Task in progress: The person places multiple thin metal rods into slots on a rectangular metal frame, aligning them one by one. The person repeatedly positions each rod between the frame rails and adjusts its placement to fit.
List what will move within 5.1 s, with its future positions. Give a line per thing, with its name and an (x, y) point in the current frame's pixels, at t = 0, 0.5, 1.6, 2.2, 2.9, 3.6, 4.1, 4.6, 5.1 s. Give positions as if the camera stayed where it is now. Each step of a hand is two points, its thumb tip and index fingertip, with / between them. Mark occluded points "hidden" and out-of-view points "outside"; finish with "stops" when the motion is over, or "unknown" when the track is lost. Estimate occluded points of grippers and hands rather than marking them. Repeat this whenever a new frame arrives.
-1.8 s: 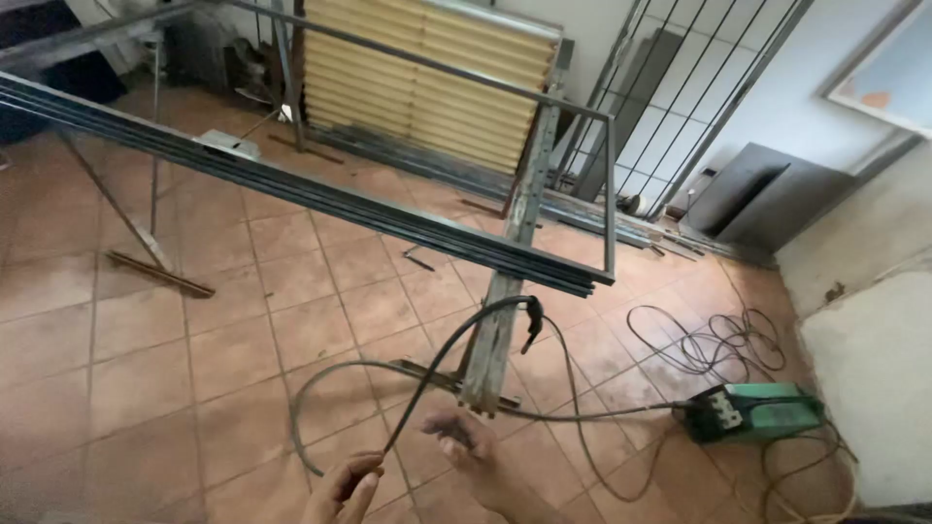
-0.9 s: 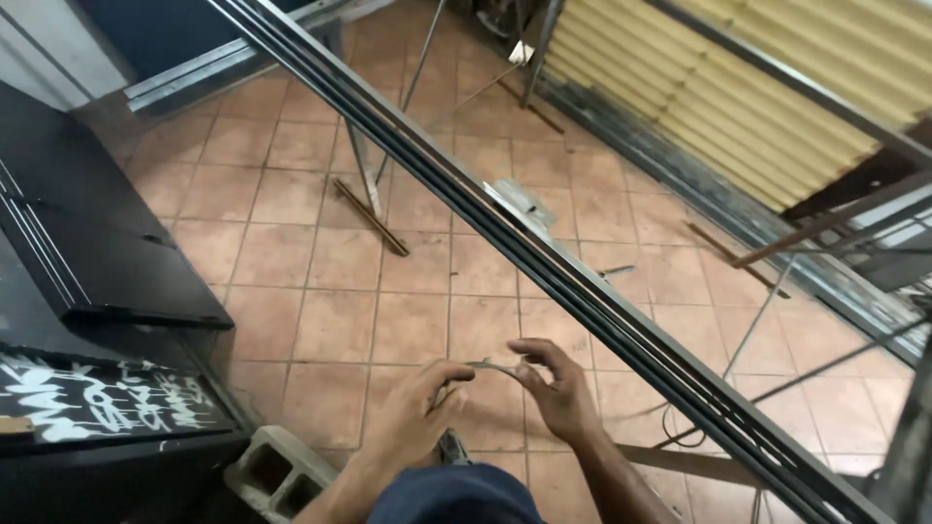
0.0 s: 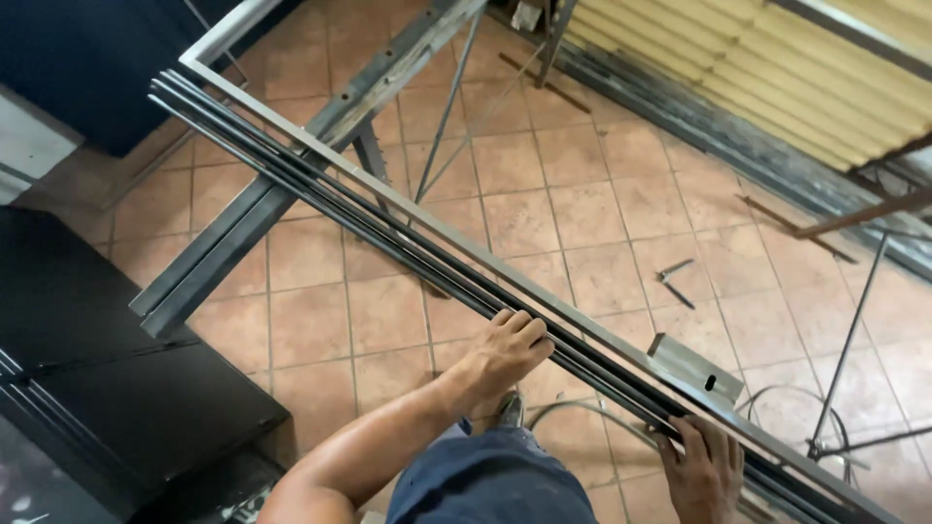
thin dark metal rod: (597, 384) (586, 375) (686, 386) (640, 345) (592, 284) (478, 208) (477, 220) (491, 222) (487, 214)
flat metal bar with holes: (386, 58) (386, 58) (386, 58) (386, 58) (386, 58) (374, 7) (391, 31) (386, 22) (381, 17)
left hand: (535, 343)/(540, 350) (556, 334)/(552, 345) (546, 313)/(537, 301) (578, 320)/(566, 314) (593, 288)/(589, 270) (313, 83)/(298, 68) (335, 103)/(327, 101) (334, 103)/(319, 89) (333, 91)/(320, 96)
right hand: (658, 431)/(673, 416) (659, 439)/(670, 430) (721, 403)/(750, 415) (722, 392)/(746, 419) (599, 305)/(599, 284) (401, 180)/(410, 181) (431, 211)/(436, 205) (455, 214)/(458, 211) (462, 213)/(462, 210)

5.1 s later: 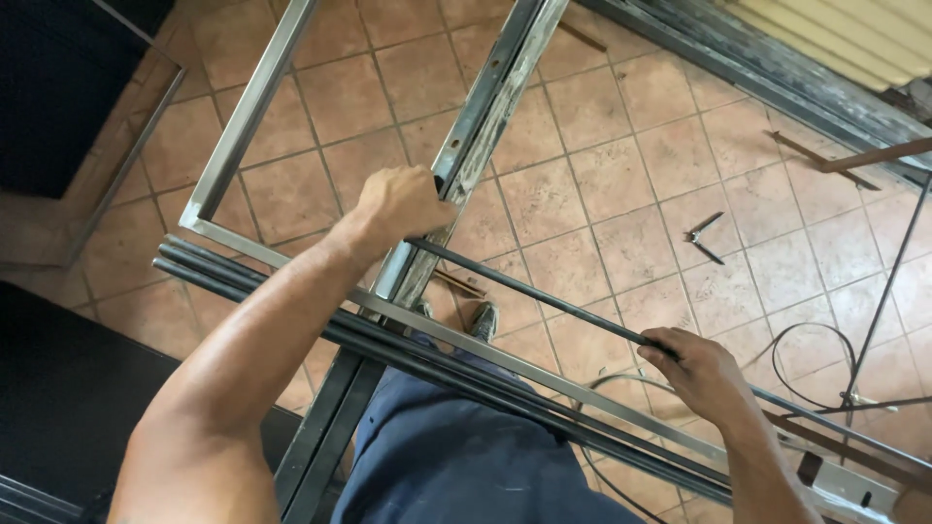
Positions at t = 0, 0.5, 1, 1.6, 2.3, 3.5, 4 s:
thin dark metal rod: (677, 355) (677, 360) (687, 352) (694, 344) (698, 335) (711, 328) (706, 323)
flat metal bar with holes: (485, 87) (434, 132) (458, 87) (469, 90) (489, 98) (499, 87) (491, 84)
left hand: (451, 210)/(423, 205) (402, 210)/(401, 202) (413, 204)/(406, 227) (412, 211)/(400, 211) (446, 219)/(421, 203) (442, 238)/(434, 228) (432, 246)/(432, 241)
right hand: (644, 352)/(635, 339) (654, 359)/(651, 350) (659, 350)/(653, 344) (675, 344)/(675, 342) (699, 347)/(701, 332) (705, 332)/(703, 324) (708, 333)/(709, 323)

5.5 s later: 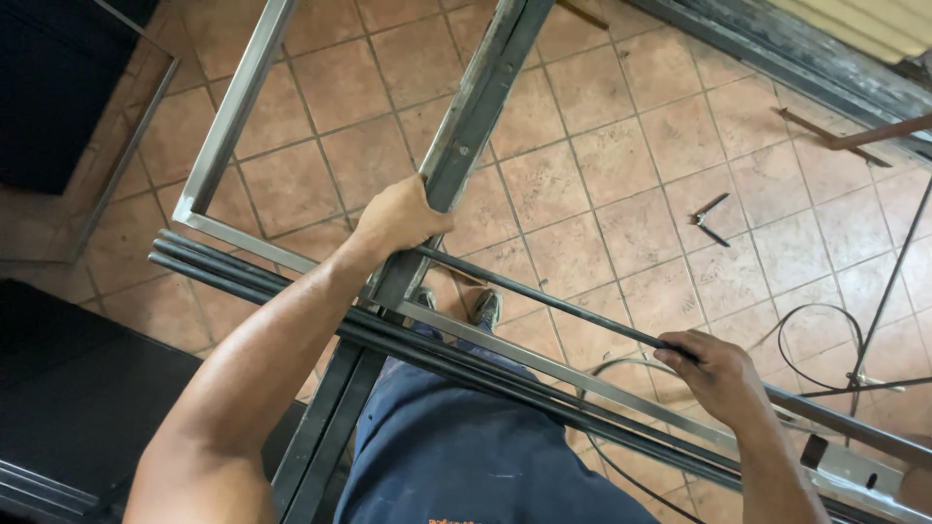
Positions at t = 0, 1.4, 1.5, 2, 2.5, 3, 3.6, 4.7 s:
thin dark metal rod: (677, 351) (679, 345) (678, 346) (679, 345) (674, 345) (663, 333) stops
left hand: (448, 222)/(431, 202) (456, 177)/(429, 215) (454, 174)/(430, 227) (451, 167)/(432, 196) (438, 166)/(432, 193) (439, 202)/(421, 199) (435, 224)/(421, 222) (460, 204)/(447, 178)
right hand: (658, 357)/(660, 341) (640, 337)/(649, 329) (643, 340)/(650, 332) (636, 332)/(646, 327) (639, 335)/(643, 331) (571, 305)/(577, 302) (571, 301)/(579, 299) (555, 290)/(565, 285)

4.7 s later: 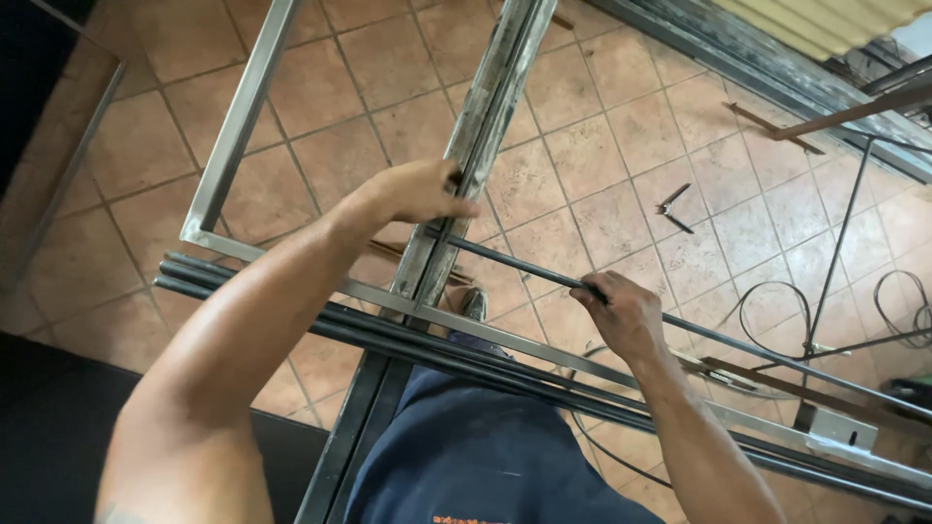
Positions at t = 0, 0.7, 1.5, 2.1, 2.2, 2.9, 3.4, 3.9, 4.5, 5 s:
thin dark metal rod: (684, 325) (693, 322) (691, 327) (689, 328) (687, 326) (644, 311) (633, 302) (614, 291) (615, 292) (630, 298)
flat metal bar with holes: (472, 116) (494, 74) (495, 73) (490, 80) (489, 79) (483, 98) (480, 107) (480, 111) (481, 115) (479, 120)
left hand: (479, 211)/(459, 185) (488, 140)/(469, 135) (489, 161)/(474, 156) (484, 153)/(463, 147) (486, 156)/(466, 149) (473, 162)/(472, 158) (461, 188)/(460, 183) (467, 196)/(457, 187) (469, 192)/(459, 188) (469, 197)/(445, 178)
right hand: (572, 290)/(580, 284) (576, 283)/(588, 277) (572, 287)/(581, 282) (569, 284)/(578, 281) (569, 284)/(578, 280) (515, 270)/(523, 261) (602, 307)/(610, 293) (563, 289)/(571, 271) (567, 283)/(570, 276) (586, 304)/(598, 292)

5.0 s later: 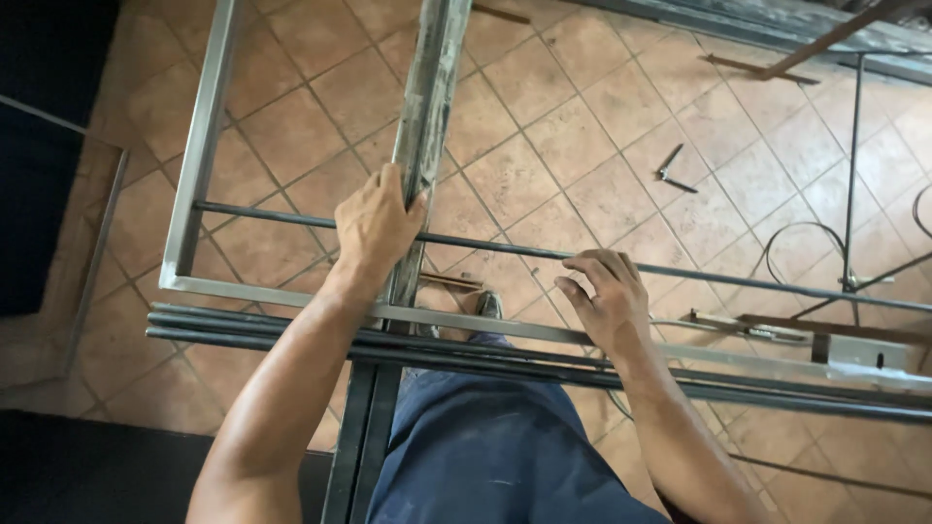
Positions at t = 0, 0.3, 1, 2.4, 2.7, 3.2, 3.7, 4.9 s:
thin dark metal rod: (619, 266) (702, 267) stops
thin dark metal rod: hidden hidden (655, 394) (669, 471) (646, 468) (656, 438) (698, 438) outside
flat metal bar with holes: (414, 124) (415, 164) (415, 164) (415, 164) (415, 164) (415, 164) (415, 164) hidden
left hand: (424, 198)/(399, 185) (482, 307)/(485, 293) (584, 371)/(586, 354) (607, 487)/(573, 479) (578, 482)/(548, 476) (589, 448)/(552, 437) (639, 447)/(599, 445) outside
right hand: (555, 277)/(566, 264) (566, 344)/(570, 329) (708, 419)/(707, 403) (723, 475)/(743, 465) (706, 472)/(733, 464) (715, 446)/(740, 436) (767, 450)/(770, 434) outside

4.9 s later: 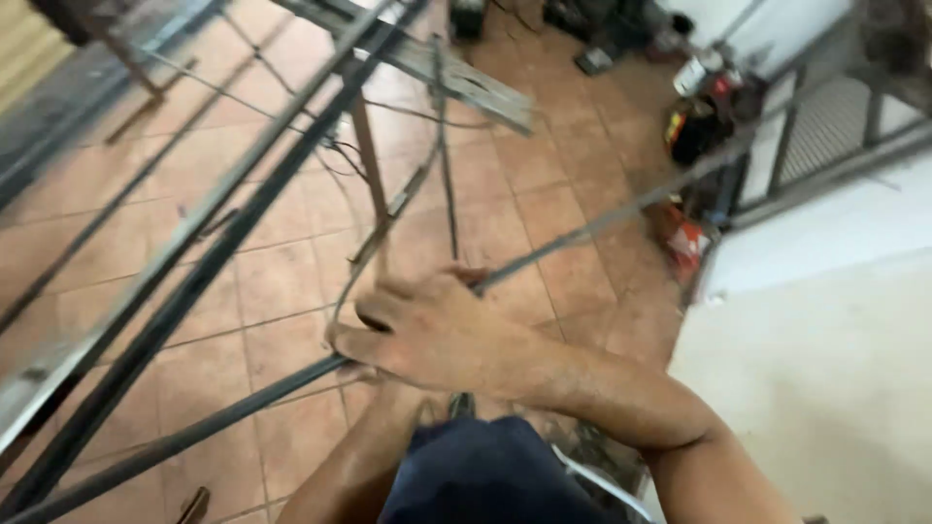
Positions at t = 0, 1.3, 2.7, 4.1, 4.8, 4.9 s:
thin dark metal rod: (408, 323) outside outside outside outside outside
left hand: (444, 301)/(444, 308) outside outside outside outside outside
right hand: (348, 365)/(349, 337) outside outside outside outside outside

